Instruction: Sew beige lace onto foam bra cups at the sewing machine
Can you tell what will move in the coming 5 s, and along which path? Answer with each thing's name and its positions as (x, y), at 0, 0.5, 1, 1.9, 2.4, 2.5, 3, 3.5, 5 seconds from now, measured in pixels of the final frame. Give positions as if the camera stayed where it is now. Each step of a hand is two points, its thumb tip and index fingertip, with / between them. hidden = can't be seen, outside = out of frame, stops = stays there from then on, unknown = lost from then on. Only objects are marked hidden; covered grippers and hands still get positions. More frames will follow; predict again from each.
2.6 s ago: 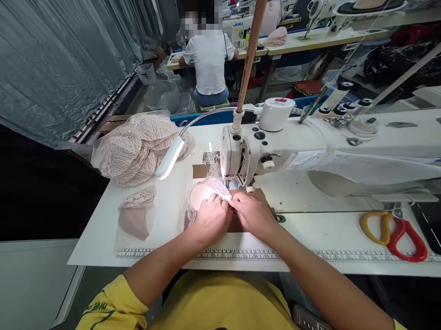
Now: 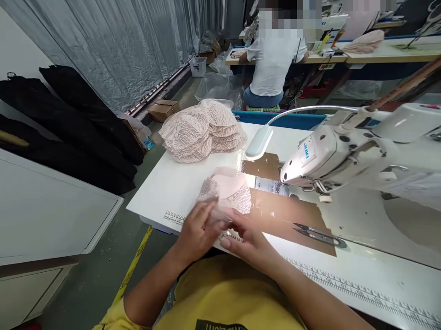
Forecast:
beige lace-covered foam bra cup: (226, 194) (270, 243) (271, 249) (274, 260) (260, 250) (262, 243) (272, 248) (271, 261) (244, 210)
foam bra cup with sheer beige fabric: hidden (231, 187) (192, 181) stops
left hand: (218, 222)/(215, 202) (234, 206)/(240, 196) (229, 232)/(235, 201) (257, 256)/(263, 233) (244, 229)/(249, 223) (243, 220)/(250, 217) (258, 260)/(258, 254) (267, 260)/(261, 249) (246, 189)/(237, 195)
right hand: (225, 238)/(217, 214) (286, 240)/(275, 227) unknown

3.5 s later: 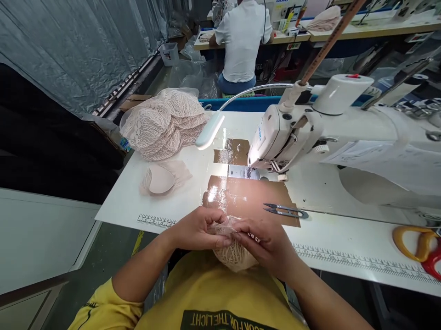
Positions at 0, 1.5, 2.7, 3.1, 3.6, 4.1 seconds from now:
beige lace-covered foam bra cup: (233, 246) (215, 199) (229, 175) (230, 173) (227, 170) (231, 214)
left hand: (230, 246)/(227, 235) (207, 180)/(202, 187) (247, 180)/(251, 181) (244, 179)/(250, 176) (231, 180)/(241, 173) (227, 180)/(235, 173)
right hand: (234, 234)/(230, 239) (273, 203)/(266, 198) (260, 189)/(248, 180) (262, 191)/(247, 180) (263, 187)/(251, 181) (255, 199)/(245, 198)

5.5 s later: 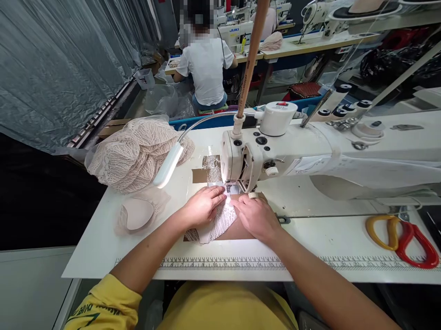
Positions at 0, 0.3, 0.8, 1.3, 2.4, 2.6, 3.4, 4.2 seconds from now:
beige lace-covered foam bra cup: (214, 215) (208, 213) (206, 212) (208, 214) (207, 212) (207, 213) (207, 200) (202, 187)
left hand: (216, 206)/(228, 197) (224, 213)/(220, 217) (223, 213)/(219, 220) (221, 217)/(222, 217) (224, 222)/(232, 218) (223, 221)/(232, 214) (217, 205)/(227, 196) (219, 197)/(228, 192)
right hand: (241, 205)/(232, 204) (250, 206)/(236, 203) (252, 223)/(239, 219) (246, 229)/(233, 227) (246, 223)/(234, 219) (248, 225)/(235, 220) (242, 212)/(234, 212) (243, 204)/(229, 196)

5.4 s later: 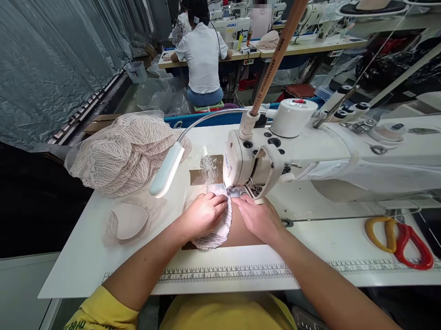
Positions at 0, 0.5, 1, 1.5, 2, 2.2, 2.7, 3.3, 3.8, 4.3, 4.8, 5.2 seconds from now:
beige lace-covered foam bra cup: (210, 218) (210, 212) (209, 203) (207, 197) (206, 195) stops

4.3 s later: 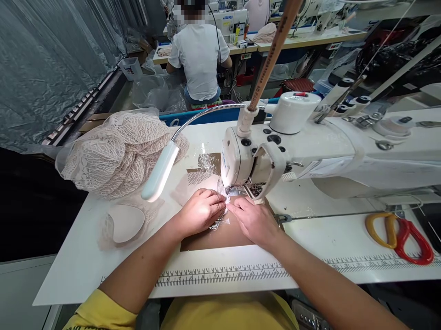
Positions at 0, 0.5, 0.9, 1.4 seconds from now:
left hand: (224, 211)/(228, 208) (224, 209)/(228, 205) (225, 211)/(229, 207) (218, 199)/(223, 192)
right hand: (238, 210)/(228, 207) (242, 207)/(228, 198) stops

